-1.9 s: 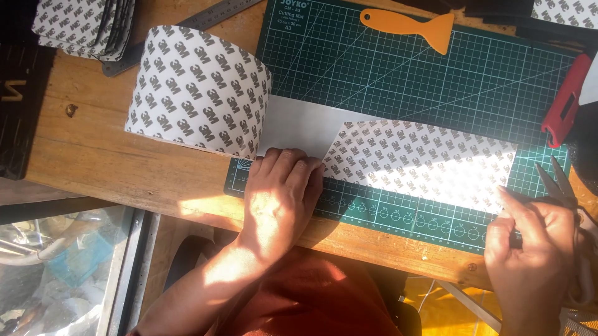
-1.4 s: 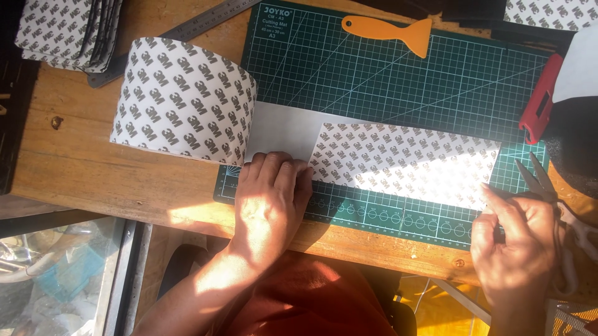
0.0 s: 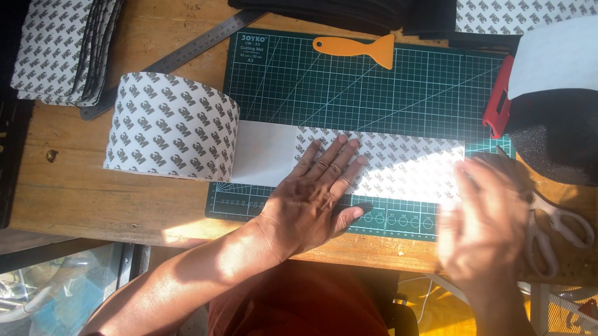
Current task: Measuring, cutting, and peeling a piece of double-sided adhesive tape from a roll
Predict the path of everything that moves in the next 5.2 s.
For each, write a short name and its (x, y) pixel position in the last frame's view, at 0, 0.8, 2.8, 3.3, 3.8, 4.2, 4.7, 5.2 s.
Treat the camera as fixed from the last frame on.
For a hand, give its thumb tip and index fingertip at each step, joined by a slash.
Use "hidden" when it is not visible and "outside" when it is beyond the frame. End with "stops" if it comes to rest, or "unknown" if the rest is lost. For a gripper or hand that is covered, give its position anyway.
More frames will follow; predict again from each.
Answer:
scissors with pale pink handles: (535, 201) (535, 201) (532, 200) (545, 207) (561, 260) (424, 267) (345, 266) (358, 269)
left hand: (364, 213)/(366, 156) (353, 213)/(340, 149) unknown
right hand: (452, 204)/(455, 170) (422, 197)/(440, 154) (527, 219)/(542, 199) (535, 224)/(542, 215) (523, 276)/(516, 247) (432, 278)/(406, 264) (331, 308)/(330, 275) (357, 258)/(334, 287)

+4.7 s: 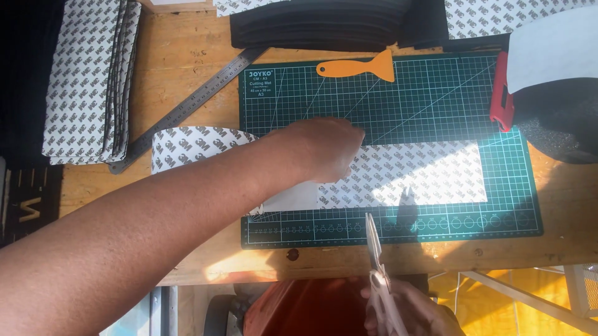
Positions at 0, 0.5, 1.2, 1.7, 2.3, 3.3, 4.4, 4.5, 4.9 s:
3M-patterned tape strip: (402, 175) (399, 176) (403, 168) (391, 160) (388, 157) stops
scissors with pale pink handles: (379, 278) (390, 278) (379, 281) (341, 275) (305, 246) (290, 233) stops
left hand: (336, 167)/(344, 159) (339, 156)/(336, 160) (347, 150)/(337, 153) (344, 142)/(337, 147) (334, 138)/(332, 147) (331, 131)/(320, 140) (325, 129)/(317, 132) stops
right hand: (375, 324)/(366, 289) (388, 268)/(370, 300) (377, 263)/(370, 244) (352, 267)/(333, 297) (318, 291)/(311, 252) (309, 274)/(301, 248) (308, 268)/(303, 244) (308, 266)/(302, 252) (308, 269)/(302, 261)

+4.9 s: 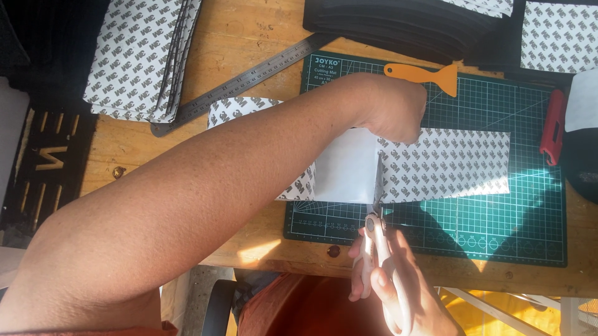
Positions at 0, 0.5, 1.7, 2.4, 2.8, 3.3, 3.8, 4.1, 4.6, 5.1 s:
left hand: (399, 128)/(395, 133) (398, 126)/(395, 138) (401, 127)/(405, 130) (401, 128)/(406, 133) (400, 125)/(409, 127) (402, 128)/(413, 122) (401, 129)/(412, 124) (400, 126)/(414, 121) (405, 127)/(413, 128) (409, 129)/(417, 126)
right hand: (383, 269)/(351, 258) (378, 267)/(350, 254) (373, 256)/(350, 258) (374, 258)/(356, 242) (373, 258)/(358, 238) (373, 261)/(358, 236) (374, 258)/(360, 236) (376, 257)/(359, 241) (379, 262)/(363, 231) (382, 265)/(362, 233)

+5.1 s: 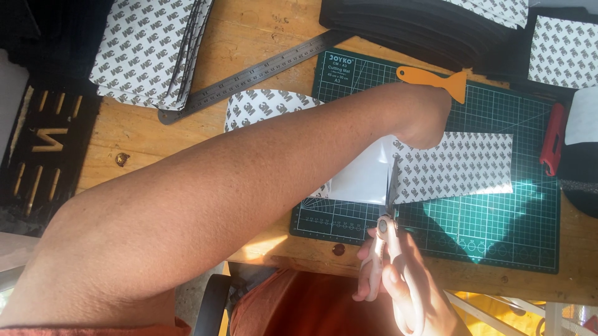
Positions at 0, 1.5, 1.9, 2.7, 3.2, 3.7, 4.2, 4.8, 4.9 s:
scissors with pale pink handles: (385, 226) (388, 217) (389, 207) (391, 200) stops
left hand: (419, 132)/(425, 129) (418, 129)/(422, 139) (419, 129)/(423, 139) (421, 129)/(423, 137) (420, 128)/(417, 138) (425, 130)/(427, 133) (422, 129)/(425, 138) (422, 128)/(421, 136) (422, 129)/(420, 135)
right hand: (392, 265)/(368, 232) (393, 255)/(367, 227) (392, 247)/(371, 219) (386, 232)/(366, 224) (385, 230)/(365, 225) (385, 231)/(367, 223) stops

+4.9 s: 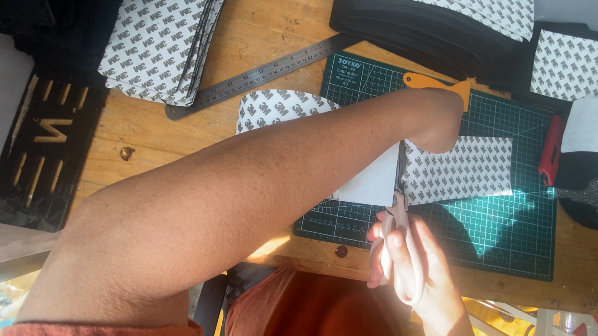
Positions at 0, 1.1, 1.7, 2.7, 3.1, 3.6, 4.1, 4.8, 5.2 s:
3M-patterned tape strip: (459, 170) (459, 168) (461, 167) (464, 161) (464, 159) (480, 164) (498, 162) (588, 195) outside
scissors with pale pink handles: (398, 203) (399, 202) (401, 202) (400, 203) (399, 206) (390, 234) (468, 265) (551, 236) (551, 236)
left hand: (426, 135)/(423, 140) (428, 133)/(425, 143) (432, 136)/(432, 140) (428, 137)/(430, 140) (425, 138)/(431, 142) (444, 140)/(449, 128) (479, 139)/(469, 146) (549, 162)/(520, 162) (552, 180)/(524, 147)
right hand: (395, 233)/(375, 225) (395, 235)/(378, 225) (400, 236)/(380, 221) (386, 235)/(380, 232) (376, 236)/(386, 223) (381, 281)/(387, 242) (469, 325)/(475, 276) (596, 216)/outside outside

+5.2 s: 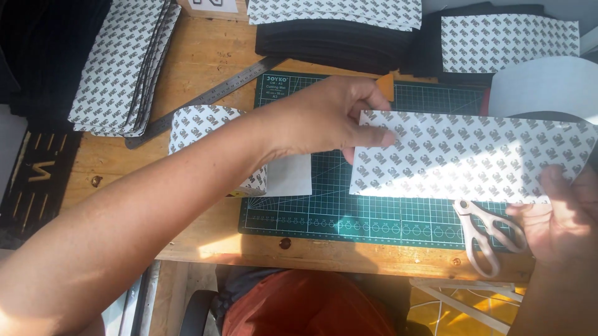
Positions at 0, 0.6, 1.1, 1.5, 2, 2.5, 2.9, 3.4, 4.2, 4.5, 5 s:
wide roll of 3M double-sided tape: (213, 136) (213, 136) (213, 136) (213, 136) (213, 136) (213, 136) (213, 136) (213, 136) (182, 134) (173, 137) (178, 136)
3M-patterned tape strip: (469, 158) (451, 137) (407, 109) (404, 134) (411, 63) outside outside outside hidden hidden hidden
left hand: (394, 140)/(389, 119) (338, 108)/(336, 101) (291, 101)/(297, 84) (304, 154)/(302, 129) (251, 249)/(253, 237) (167, 223)/(152, 216) (177, 215)/(165, 208) (200, 201)/(155, 166) (192, 182)/(171, 160) (174, 180)/(147, 163) (172, 174)/(126, 150)
right hand: (553, 173)/(564, 136) (539, 154)/(534, 147) (496, 140)/(498, 138) (486, 165)/(505, 144) (487, 97)/(484, 88) outside outside (350, 145)/(348, 147) (317, 163)/(318, 172) (325, 163)/(322, 169) (349, 169)/(345, 173)

